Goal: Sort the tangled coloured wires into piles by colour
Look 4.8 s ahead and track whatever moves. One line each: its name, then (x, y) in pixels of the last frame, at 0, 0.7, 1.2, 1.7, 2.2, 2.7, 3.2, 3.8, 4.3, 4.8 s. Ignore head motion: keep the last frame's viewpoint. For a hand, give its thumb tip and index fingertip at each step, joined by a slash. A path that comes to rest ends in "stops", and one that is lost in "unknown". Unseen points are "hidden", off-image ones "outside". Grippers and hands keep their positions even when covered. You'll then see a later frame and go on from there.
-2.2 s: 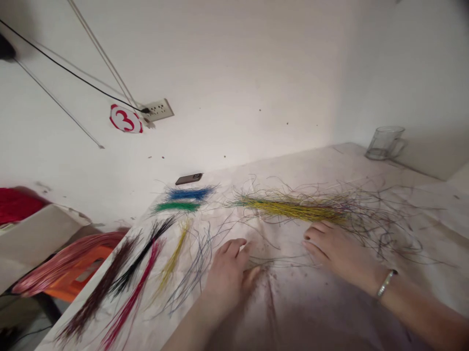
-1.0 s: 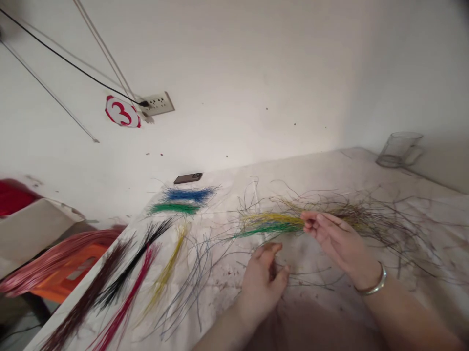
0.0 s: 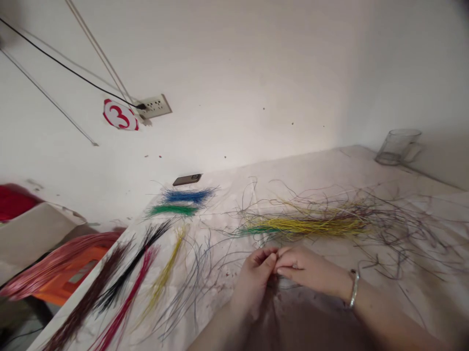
thin green wire: (278, 255) (282, 251) (283, 259) (281, 257) (282, 237) (261, 255) (282, 265) (300, 283) stops
left hand: (278, 253)/(280, 250) (277, 255)/(276, 249) (268, 254)/(269, 248) unknown
right hand: (278, 270)/(278, 285) (288, 247)/(285, 255) (313, 209)/(310, 197) (288, 247)/(279, 234) (307, 230)/(323, 247) (298, 258)/(321, 261) (292, 274)/(296, 286) (286, 246)/(280, 233) (283, 248)/(277, 232) (289, 239)/(277, 235)

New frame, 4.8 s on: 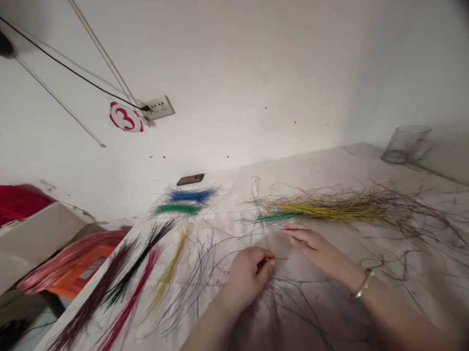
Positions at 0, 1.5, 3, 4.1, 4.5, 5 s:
thin yellow wire: hidden hidden (287, 262) (281, 246) (280, 252) (276, 252)
right hand: (291, 239)/(279, 234) (279, 271)/(278, 271) (296, 234)/(300, 245) (299, 235)/(290, 214) (287, 249)/(281, 236) (278, 260)/(277, 259)

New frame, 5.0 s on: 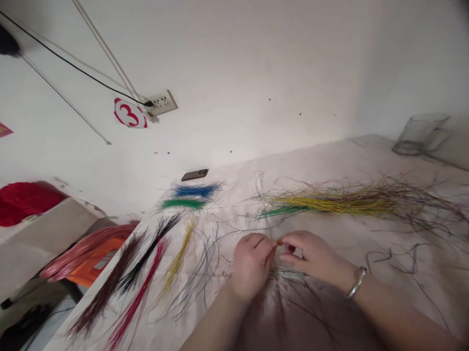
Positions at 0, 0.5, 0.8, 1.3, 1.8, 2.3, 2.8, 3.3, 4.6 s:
thin yellow wire: (280, 244) (285, 227) (297, 214) (319, 206) hidden hidden hidden hidden hidden
thin dark wire: hidden hidden hidden hidden hidden hidden hidden (274, 228) (282, 239)
left hand: (274, 244)/(277, 246) (257, 236)/(262, 238) (244, 230)/(247, 230) (243, 229)/(244, 232) (244, 234)/(243, 236) (246, 242)/(244, 244) (248, 241)/(244, 244) (246, 240)/(245, 244) (269, 253)/(269, 259)
right hand: (282, 252)/(282, 251) (298, 228)/(309, 241) (315, 213)/(320, 224) (329, 212)/(323, 202) (323, 210)/(323, 199) (325, 209)/(326, 198) (322, 211)/(319, 204) (319, 213)/(313, 209) (295, 231)/(284, 238)

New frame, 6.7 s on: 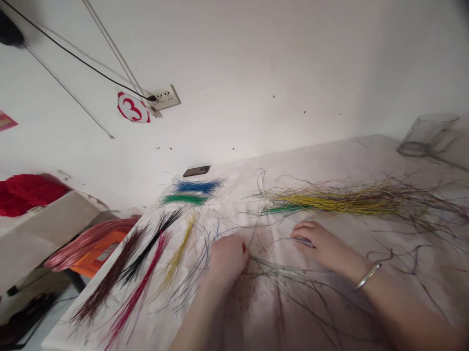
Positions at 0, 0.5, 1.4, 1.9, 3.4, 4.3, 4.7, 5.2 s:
thin grey-blue wire: (271, 244) (265, 242) (292, 239) (253, 229) hidden hidden hidden hidden
thin green wire: hidden hidden hidden hidden (318, 202) (307, 198) (298, 235) (290, 223)
left hand: (243, 250)/(243, 255) (235, 227)/(236, 229) (276, 256)/(278, 262) (203, 259)/(204, 265) (290, 200)/(286, 199) (274, 189)/(276, 199) (293, 241)/(291, 257) (268, 229)/(276, 239)
right hand: (295, 242)/(289, 240) (295, 240)/(290, 238) (306, 215)/(301, 225) (328, 204)/(321, 211) (294, 226)/(294, 234) (294, 225)/(293, 232) (297, 220)/(283, 226) (307, 214)/(297, 220)

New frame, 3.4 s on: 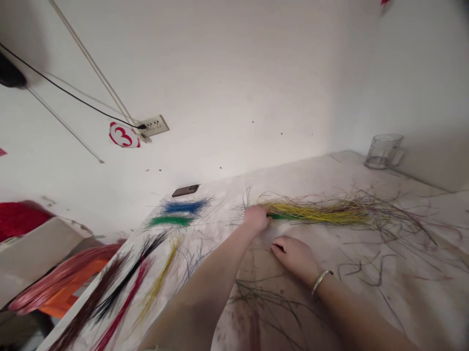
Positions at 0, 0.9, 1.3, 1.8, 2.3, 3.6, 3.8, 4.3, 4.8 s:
thin green wire: (297, 218) (280, 216) (272, 255) (264, 243) (257, 242) (276, 274) (281, 297) hidden hidden
left hand: (271, 217)/(268, 216) (250, 209)/(253, 218) (267, 261)/(266, 278) (243, 250)/(253, 259) (207, 238)/(212, 236) (249, 267)/(251, 262) (267, 293)/(266, 289) (255, 254)/(258, 253) (263, 214)/(264, 215)
right hand: (273, 245)/(274, 252) (274, 243)/(274, 251) (269, 240)/(259, 246) (277, 233)/(271, 239) (289, 223)/(283, 228) (284, 231)/(282, 238) (281, 236)/(280, 243) (276, 243)/(276, 250) (275, 243)/(275, 249)

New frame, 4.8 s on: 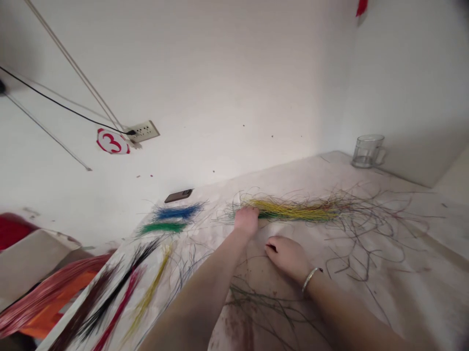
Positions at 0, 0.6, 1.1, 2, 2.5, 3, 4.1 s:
thin green wire: (282, 216) (273, 215) (261, 222) (247, 266) (251, 293) (257, 301) (257, 301)
left hand: (256, 217)/(257, 218) (245, 210)/(244, 214) (234, 216)/(235, 220) (182, 322)/(179, 335) (216, 289)/(218, 288) (205, 284)/(206, 290) (222, 267)/(223, 270)
right hand: (267, 246)/(268, 252) (268, 244)/(267, 249) (264, 244)/(264, 253) (299, 217)/(295, 222) (290, 224)/(290, 226) (288, 226)/(287, 228) (285, 228)/(285, 230)

